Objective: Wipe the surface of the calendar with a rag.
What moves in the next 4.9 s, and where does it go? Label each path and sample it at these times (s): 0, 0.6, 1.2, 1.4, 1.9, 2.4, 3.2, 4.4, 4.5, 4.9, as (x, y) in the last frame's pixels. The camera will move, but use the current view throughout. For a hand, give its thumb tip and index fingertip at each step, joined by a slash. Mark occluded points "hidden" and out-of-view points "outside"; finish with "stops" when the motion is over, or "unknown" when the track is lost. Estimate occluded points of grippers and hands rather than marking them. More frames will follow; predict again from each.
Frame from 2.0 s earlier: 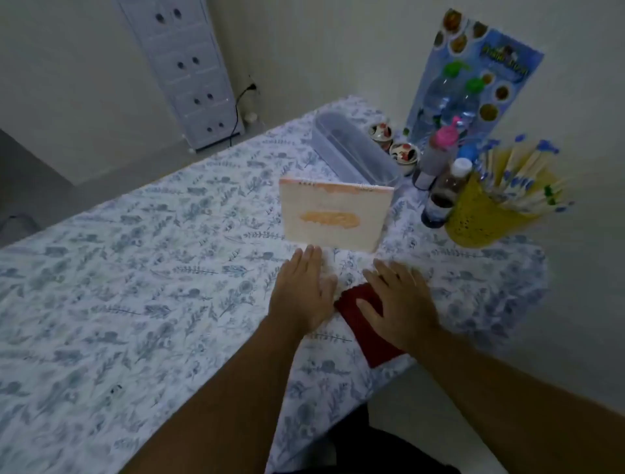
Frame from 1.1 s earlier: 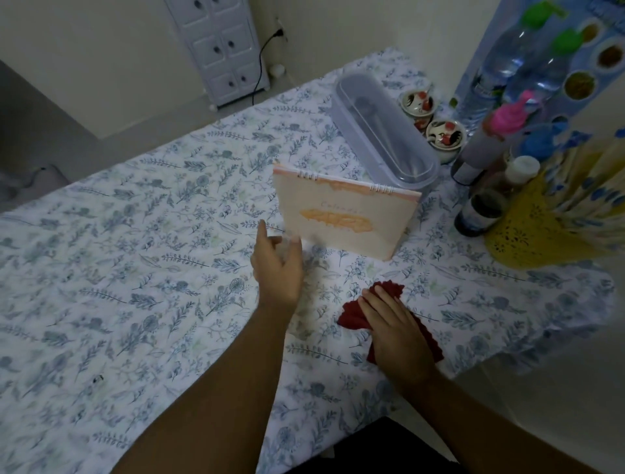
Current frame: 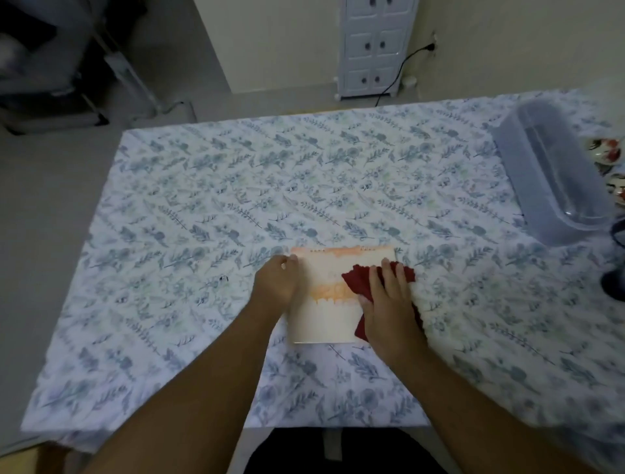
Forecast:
dark red rag: (382, 296) (369, 283) (365, 303) (361, 272) (349, 298) (338, 301) (323, 263) (336, 267) (337, 271) (330, 262)
left hand: (291, 255)/(293, 265) (293, 280)/(291, 252) (293, 281)/(291, 252) (293, 280)/(291, 252) (292, 280)/(291, 252) (287, 280)/(288, 253) (286, 276)/(287, 249) stops
right hand: (360, 295)/(375, 269) (339, 284)/(357, 256) (341, 310)/(353, 281) (338, 272)/(353, 247) (321, 303)/(338, 276) (313, 308)/(327, 278) (300, 267)/(317, 240) (311, 269)/(328, 242) (314, 286)/(330, 258) (306, 275)/(321, 248)

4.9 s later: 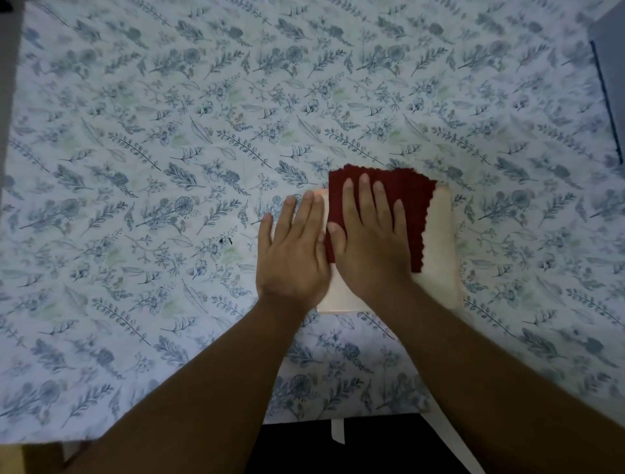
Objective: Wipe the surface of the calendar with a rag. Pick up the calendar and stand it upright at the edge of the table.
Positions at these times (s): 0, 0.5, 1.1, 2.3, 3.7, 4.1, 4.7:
dark red rag: (379, 218) (388, 254) (403, 242) (448, 277) outside outside outside
left hand: (318, 234)/(312, 196) (320, 234)/(317, 196) (320, 233)/(316, 196) (320, 232)/(317, 195) (525, 320)/(519, 268) (523, 312)/(515, 262) (348, 244)/(315, 223)
right hand: (341, 235)/(358, 197) (354, 262)/(368, 224) (365, 245)/(386, 209) (403, 280)/(426, 243) (549, 333)/(567, 302) (541, 325)/(563, 287) (439, 251)/(453, 237)

